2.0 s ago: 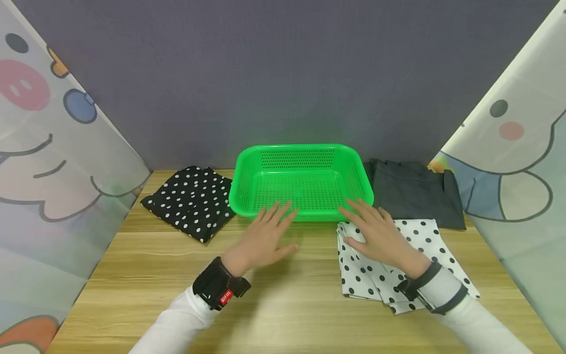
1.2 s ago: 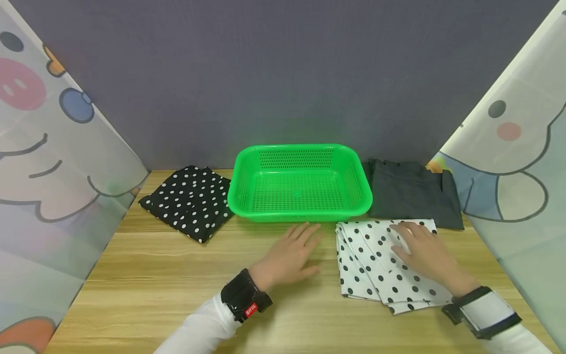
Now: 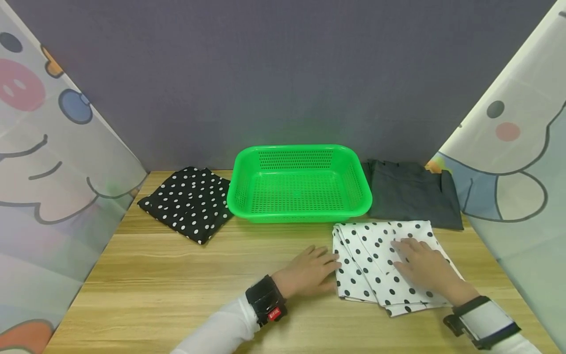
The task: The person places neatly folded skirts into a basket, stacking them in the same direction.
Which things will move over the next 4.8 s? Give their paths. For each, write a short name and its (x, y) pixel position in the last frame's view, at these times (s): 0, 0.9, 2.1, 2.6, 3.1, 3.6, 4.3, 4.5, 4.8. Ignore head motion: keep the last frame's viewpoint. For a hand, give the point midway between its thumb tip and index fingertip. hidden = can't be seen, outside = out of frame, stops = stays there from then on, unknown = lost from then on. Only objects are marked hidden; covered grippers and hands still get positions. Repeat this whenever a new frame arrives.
white skirt with black polka dots: (393, 266) (355, 272) (326, 275) (325, 279) (331, 276) (338, 276) (345, 280) (342, 280) (336, 278)
left hand: (342, 281) (304, 275) (273, 262) (283, 257) (300, 271) (316, 300) (320, 287) (318, 283) (312, 278)
right hand: (399, 257) (368, 268) (346, 273) (343, 272) (345, 263) (353, 262) (368, 264) (369, 268) (363, 273)

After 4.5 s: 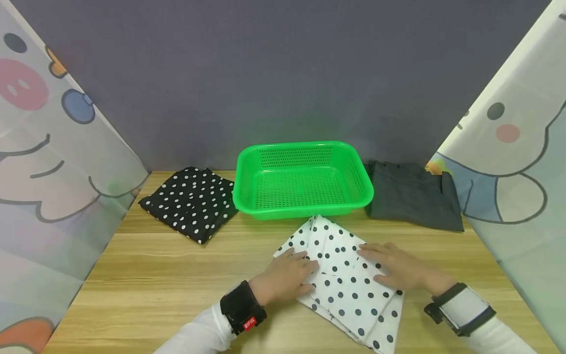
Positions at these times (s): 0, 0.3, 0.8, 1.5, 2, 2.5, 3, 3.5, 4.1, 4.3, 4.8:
white skirt with black polka dots: (341, 280) (336, 278) (324, 276) (317, 279) (316, 282) (314, 283) (313, 280) (304, 272) (302, 268) stops
left hand: (317, 283) (312, 278) (305, 264) (302, 265) (303, 263) (311, 312) (294, 298) (279, 272) (275, 266) (279, 268) (279, 265)
right hand: (369, 269) (362, 273) (353, 280) (350, 288) (348, 282) (343, 256) (352, 265) (353, 271) (348, 280) (348, 282) (347, 285)

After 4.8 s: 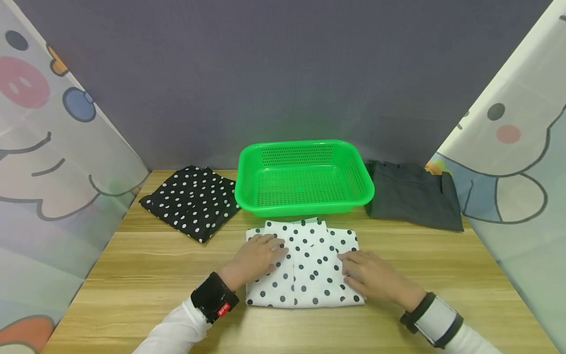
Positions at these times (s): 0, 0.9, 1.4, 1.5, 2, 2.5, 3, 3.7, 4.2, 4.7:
white skirt with black polka dots: (303, 265) (304, 265) (304, 264) (304, 264) (304, 264) (306, 267) (311, 262) (312, 222) (310, 193) (307, 174)
left hand: (281, 264) (260, 258) (261, 262) (261, 261) (264, 259) (263, 264) (265, 265) (266, 223) (265, 191) (265, 171)
right hand: (348, 284) (348, 256) (340, 259) (338, 260) (336, 258) (344, 261) (356, 260) (358, 221) (353, 189) (350, 167)

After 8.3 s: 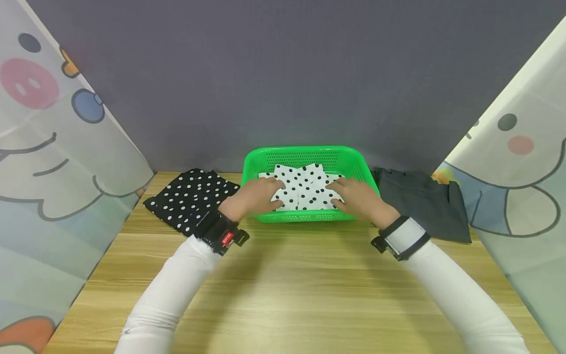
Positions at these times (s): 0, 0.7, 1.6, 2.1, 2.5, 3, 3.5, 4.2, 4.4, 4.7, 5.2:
black skirt with white polka dots: (195, 205) (195, 205) (195, 205) (197, 205) (197, 207) (197, 217) (196, 226) (202, 243) (205, 248) (212, 253) (227, 260)
left hand: (282, 196) (258, 221) (205, 209) (188, 212) (190, 217) (189, 224) (186, 234) (194, 253) (197, 258) (204, 262) (221, 270)
right hand: (330, 196) (337, 234) (327, 245) (312, 254) (310, 257) (309, 255) (308, 256) (298, 258) (290, 262) (275, 270) (261, 278)

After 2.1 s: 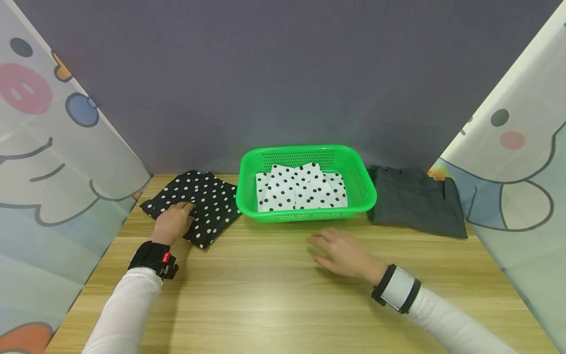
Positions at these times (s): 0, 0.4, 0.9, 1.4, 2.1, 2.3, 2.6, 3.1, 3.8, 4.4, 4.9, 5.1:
black skirt with white polka dots: (194, 206) (194, 209) (194, 219) (194, 228) (200, 245) (203, 250) (210, 254) (225, 262) (246, 265) (271, 267) (289, 268) (295, 268)
left hand: (185, 214) (188, 219) (187, 226) (184, 237) (192, 255) (196, 260) (202, 264) (219, 271) (240, 275) (260, 279) (276, 282) (283, 282)
right hand: (310, 254) (308, 256) (307, 254) (306, 255) (296, 258) (288, 261) (274, 270) (260, 278) (278, 277) (303, 273) (321, 274) (326, 275)

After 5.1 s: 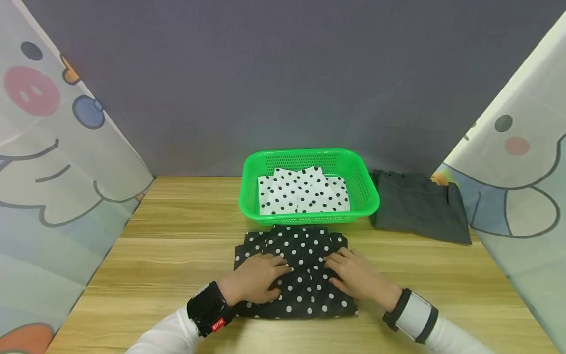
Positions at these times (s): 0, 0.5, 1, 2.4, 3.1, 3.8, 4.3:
black skirt with white polka dots: (296, 271) (308, 272) (308, 272) (308, 273) (308, 276) (306, 271) (308, 253)
left hand: (284, 285) (297, 286) (287, 281) (271, 265) (272, 272) (264, 269) (264, 252)
right hand: (328, 279) (339, 278) (340, 270) (346, 255) (347, 257) (353, 250) (359, 230)

